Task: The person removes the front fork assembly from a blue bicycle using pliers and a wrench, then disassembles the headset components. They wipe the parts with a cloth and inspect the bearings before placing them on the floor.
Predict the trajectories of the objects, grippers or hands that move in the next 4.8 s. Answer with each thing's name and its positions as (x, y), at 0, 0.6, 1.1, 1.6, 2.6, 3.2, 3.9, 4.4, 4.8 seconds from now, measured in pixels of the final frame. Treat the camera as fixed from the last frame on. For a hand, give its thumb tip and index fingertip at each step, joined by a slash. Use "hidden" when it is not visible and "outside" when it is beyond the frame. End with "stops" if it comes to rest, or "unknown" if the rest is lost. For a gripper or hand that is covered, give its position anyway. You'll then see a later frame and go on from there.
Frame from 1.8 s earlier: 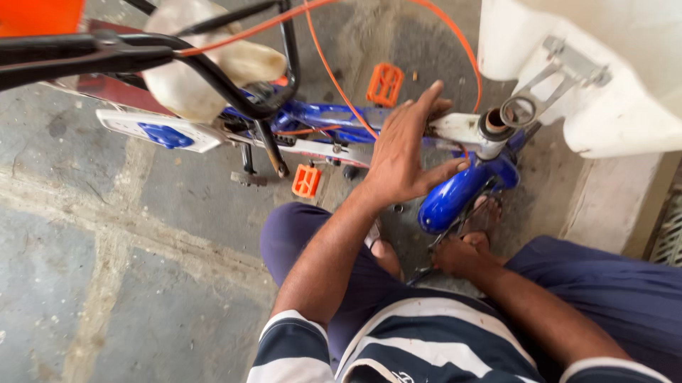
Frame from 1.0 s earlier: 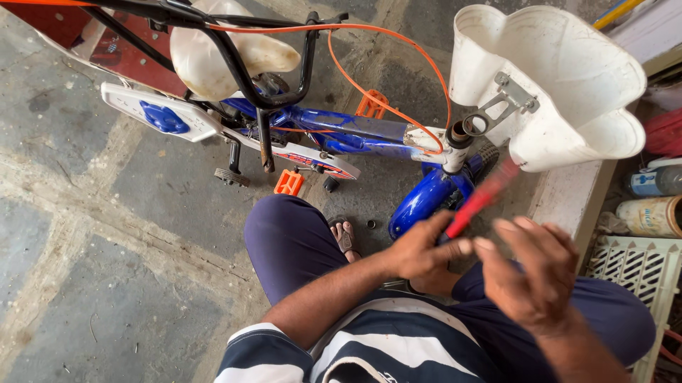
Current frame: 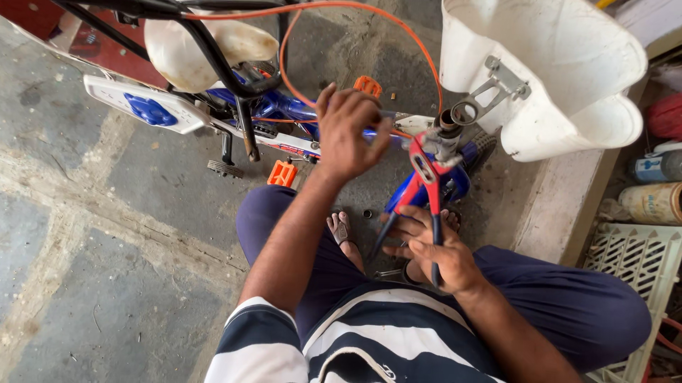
red pliers with dark grips: (424, 183) (421, 165) (423, 163) (425, 162) (418, 168) (420, 166) (421, 171) (452, 179) (448, 176)
left hand: (388, 124)/(381, 110) (377, 157)/(383, 106) (375, 155)/(382, 106) (410, 190)/(405, 163) (425, 111)/(425, 103) (432, 109)/(428, 113) (422, 109)/(413, 120) (422, 113)/(424, 118) (422, 113)/(424, 111)
right hand: (417, 243)/(401, 207) (417, 207)/(390, 178) (427, 208)/(395, 177) (410, 211)/(395, 197) (407, 195)/(396, 169) (413, 189)/(398, 169) (414, 183)/(385, 187) (458, 183)/(423, 205) (444, 191)/(418, 197)

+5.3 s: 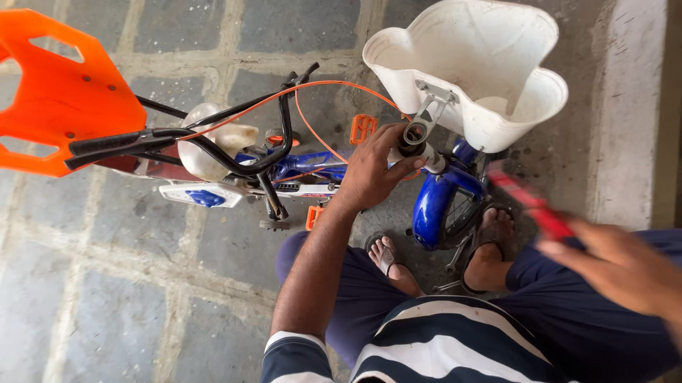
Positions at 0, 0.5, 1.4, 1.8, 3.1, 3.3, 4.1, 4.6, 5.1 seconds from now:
blue child's bicycle: (309, 167) (325, 162) (325, 166) (316, 171) (327, 167) (326, 166) (322, 170) stops
left hand: (425, 164)/(411, 125) (414, 160)/(389, 135) (405, 164)/(385, 134) (412, 154)/(393, 127) (423, 146)/(408, 118) (422, 145)/(405, 122) (427, 142)/(405, 124) (423, 149)/(409, 119) (435, 143)/(409, 122)
right hand: (551, 259)/(561, 256) (556, 219)/(572, 213) (563, 169)/(575, 145) (452, 207)/(462, 160) (430, 208)/(472, 161) (429, 208)/(471, 163) (428, 207)/(472, 162) (436, 206)/(471, 161) (438, 205)/(478, 161)

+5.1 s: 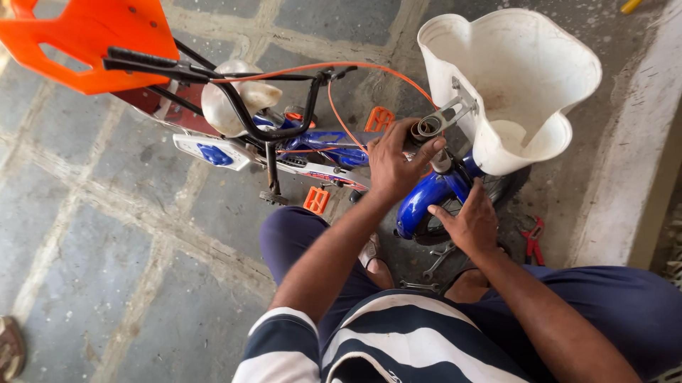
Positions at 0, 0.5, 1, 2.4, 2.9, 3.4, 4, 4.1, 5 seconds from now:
white plastic bicycle basket: (509, 87) (477, 59) (488, 80) (476, 59) (478, 62) (475, 64) (486, 54) (491, 54) (482, 50)
blue child's bicycle: (325, 147) (326, 147) (318, 144) (321, 146) (307, 138) stops
metal headset ring nut: (422, 132) (425, 132) (427, 135) (425, 135) (423, 135) (414, 135) (399, 133) (393, 134) (402, 130)
left hand: (439, 146)/(419, 122) (441, 150)/(425, 121) (437, 155)/(432, 119) (445, 147)/(415, 132) (440, 154)/(425, 119) (403, 145)/(410, 96) (398, 152)/(406, 94) (397, 145)/(390, 94) (406, 112)/(400, 92)
right hand: (431, 210)/(477, 177) (466, 113)/(456, 84) (501, 143)/(491, 122) (505, 96)/(493, 75) (505, 97)/(495, 75) (485, 96)/(474, 79) (451, 95)/(466, 82) (444, 95)/(457, 81) (441, 91)/(456, 74)

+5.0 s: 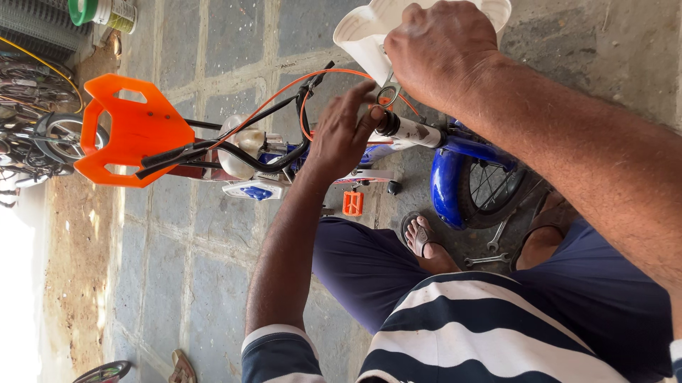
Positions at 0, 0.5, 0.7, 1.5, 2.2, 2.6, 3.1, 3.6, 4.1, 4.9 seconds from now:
white plastic bicycle basket: (403, 27) (403, 26) (403, 24) (409, 32) (415, 34) (426, 28) (439, 18) stops
metal headset ring nut: (385, 121) (387, 120) (386, 120) (390, 120) (391, 115) (396, 111) (403, 104) stops
left hand: (378, 105)/(372, 86) (372, 103)/(367, 86) (375, 102)/(371, 83) (373, 99)/(371, 86) (379, 95)/(372, 76) (408, 122)/(394, 81) (427, 114)/(393, 89) (434, 104)/(406, 73) (430, 108)/(408, 66) (423, 110)/(402, 81)
right hand: (409, 67)/(419, 43) (410, 61)/(421, 45) (413, 59)/(423, 40) (425, 52)/(426, 36) (439, 40)/(430, 23) (457, 37)/(437, 23) (469, 35)/(443, 15) (471, 33)/(453, 11) stops

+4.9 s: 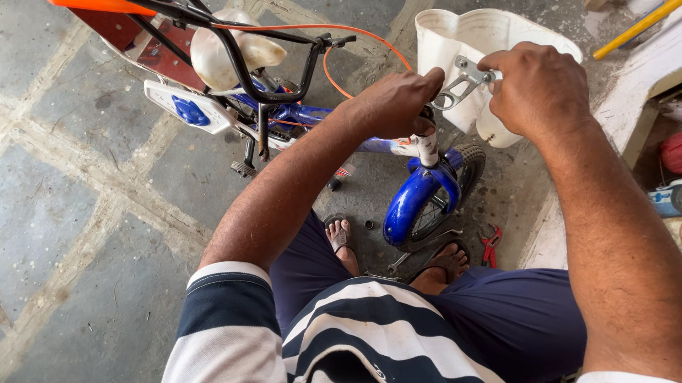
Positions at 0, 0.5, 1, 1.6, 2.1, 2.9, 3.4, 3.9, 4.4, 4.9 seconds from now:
white plastic bicycle basket: (488, 66) (489, 66) (503, 76) stops
blue child's bicycle: (307, 119) (307, 119) (307, 119) (307, 119) (307, 119) (307, 119) (307, 119) (360, 137) (373, 126) (369, 129)
metal headset ring nut: (424, 113) (395, 143) (372, 180) (419, 207) (612, 310) (564, 287) (571, 289) stops
left hand: (428, 130)/(428, 95) (384, 143)/(410, 129) (362, 165)/(404, 171) (404, 215)/(420, 199) (380, 213)/(389, 205) (389, 223)/(394, 214) (377, 220)/(379, 204) (382, 210)/(360, 174) (404, 184)/(382, 147) (404, 182)/(380, 143)
right hand: (494, 94)/(490, 68) (493, 98)/(483, 79) (470, 131)/(483, 105) (409, 224)/(434, 193) (580, 305)/(628, 308) (538, 278)/(578, 279) (495, 299)/(512, 292) (499, 304)/(520, 296) (467, 309)/(485, 302) outside

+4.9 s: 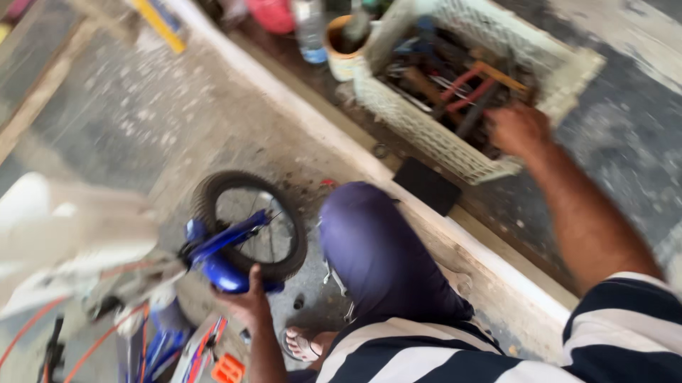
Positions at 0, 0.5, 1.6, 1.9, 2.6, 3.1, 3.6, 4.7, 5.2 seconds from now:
blue child's bicycle: (165, 330) (121, 382) stops
purple patterned cloth: (490, 133) hidden (206, 326) (219, 348) (208, 371) (242, 334) (243, 333) (234, 322) (284, 277)
left hand: (257, 266)/(210, 282) (263, 299)/(245, 308) (225, 348)/(228, 333) (201, 353)/(216, 329) (185, 369)/(192, 350) (266, 356)/(240, 303) outside/(205, 369) (226, 312)/(215, 310) (300, 308)/(297, 303)

